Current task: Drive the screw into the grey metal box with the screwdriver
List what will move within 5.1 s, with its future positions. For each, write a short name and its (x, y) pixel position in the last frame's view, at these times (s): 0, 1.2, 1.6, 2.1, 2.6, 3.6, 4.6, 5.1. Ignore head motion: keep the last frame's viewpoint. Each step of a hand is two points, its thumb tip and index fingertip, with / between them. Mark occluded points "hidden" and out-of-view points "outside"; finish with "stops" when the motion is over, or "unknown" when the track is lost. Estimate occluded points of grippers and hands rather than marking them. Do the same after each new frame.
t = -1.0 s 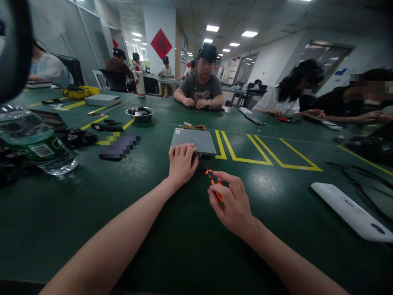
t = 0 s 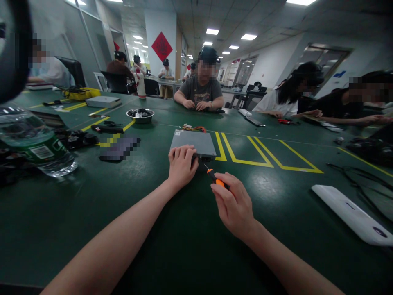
orange and black screwdriver: (216, 179) (215, 181) (217, 182) (215, 183) (215, 180) (216, 183) (223, 186) (231, 183)
right hand: (218, 191)/(210, 186) (218, 192)/(210, 185) (220, 192)/(209, 187) (217, 192)/(210, 184) (216, 191)/(211, 184) (215, 191)/(211, 188) (226, 198)/(220, 195) (232, 194)/(226, 191)

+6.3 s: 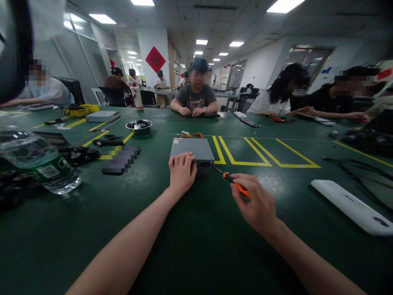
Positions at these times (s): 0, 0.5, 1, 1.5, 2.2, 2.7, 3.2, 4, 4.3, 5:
orange and black screwdriver: (233, 182) (231, 187) (226, 189) (228, 191) (229, 190) (227, 193) (227, 192) (226, 194) (228, 191) (224, 194)
right hand: (234, 188)/(233, 182) (231, 193)/(229, 186) (221, 196)/(221, 190) (222, 196)/(224, 191) (224, 196)/(223, 189) (221, 198)/(221, 192) (222, 197)/(221, 189) (223, 200)/(220, 195) (224, 198)/(222, 190) (217, 202)/(218, 195)

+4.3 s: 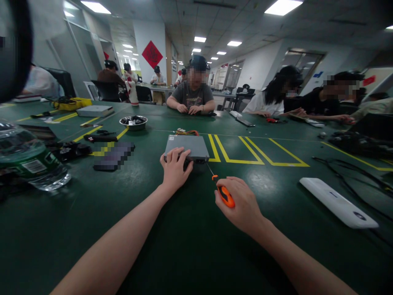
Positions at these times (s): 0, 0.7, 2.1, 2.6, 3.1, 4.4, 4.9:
orange and black screwdriver: (220, 187) (217, 190) (210, 193) (205, 191) (209, 189) (207, 184) (207, 182)
right hand: (217, 193)/(215, 186) (210, 198)/(211, 191) (209, 200)/(204, 192) (205, 197)/(200, 190) (204, 195)/(202, 187) (206, 194)/(199, 191) (207, 194)/(201, 189)

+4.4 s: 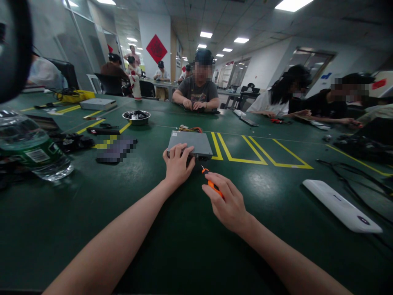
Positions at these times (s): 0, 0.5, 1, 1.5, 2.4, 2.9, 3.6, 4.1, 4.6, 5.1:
orange and black screwdriver: (211, 181) (211, 179) (214, 180) (212, 179) (213, 182) (214, 181) (211, 180) (216, 182) (213, 179) (229, 184)
right hand: (209, 191)/(202, 187) (210, 191)/(204, 186) (211, 190)/(204, 185) (213, 191)/(204, 185) (212, 190)/(207, 183) (211, 188)/(210, 178) (213, 190)/(206, 180) (212, 186)/(214, 175) (215, 188)/(212, 189) (229, 188)/(228, 189)

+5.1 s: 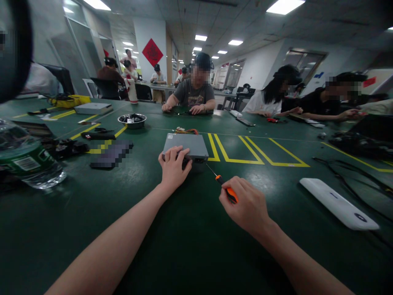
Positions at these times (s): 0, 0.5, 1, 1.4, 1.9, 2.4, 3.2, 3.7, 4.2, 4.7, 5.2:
orange and black screwdriver: (225, 186) (224, 184) (231, 179) (217, 189) (220, 190) (217, 190) (222, 186) (222, 187) stops
right hand: (225, 190)/(224, 191) (225, 188)/(224, 190) (231, 182)/(232, 179) (209, 197)/(211, 186) (214, 196)/(215, 191) (212, 199)/(210, 193) (219, 192)/(219, 182) (218, 192)/(219, 184) (219, 192)/(218, 186) (219, 193)/(217, 189) (219, 194)/(216, 191)

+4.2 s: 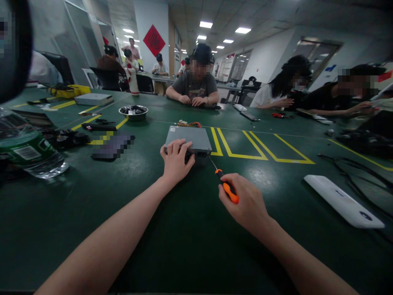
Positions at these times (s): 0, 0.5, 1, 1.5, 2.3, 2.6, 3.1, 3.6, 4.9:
orange and black screwdriver: (225, 182) (225, 183) (224, 183) (222, 184) (218, 185) (221, 182) (221, 182) (224, 182) (213, 180)
left hand: (192, 156)/(192, 144) (193, 156)/(192, 144) (193, 156)/(192, 144) (192, 155)/(192, 144) (192, 156)/(192, 144) (193, 156)/(191, 144) (193, 156)/(192, 144) (206, 153)/(202, 144) (194, 156)/(195, 143)
right hand: (222, 186)/(221, 180) (223, 187)/(220, 183) (222, 188)/(219, 185) (220, 191)/(216, 187) (222, 193)/(211, 189) (218, 193)/(215, 188) (219, 191)/(216, 183) (217, 187)/(218, 178) (211, 185)/(209, 177)

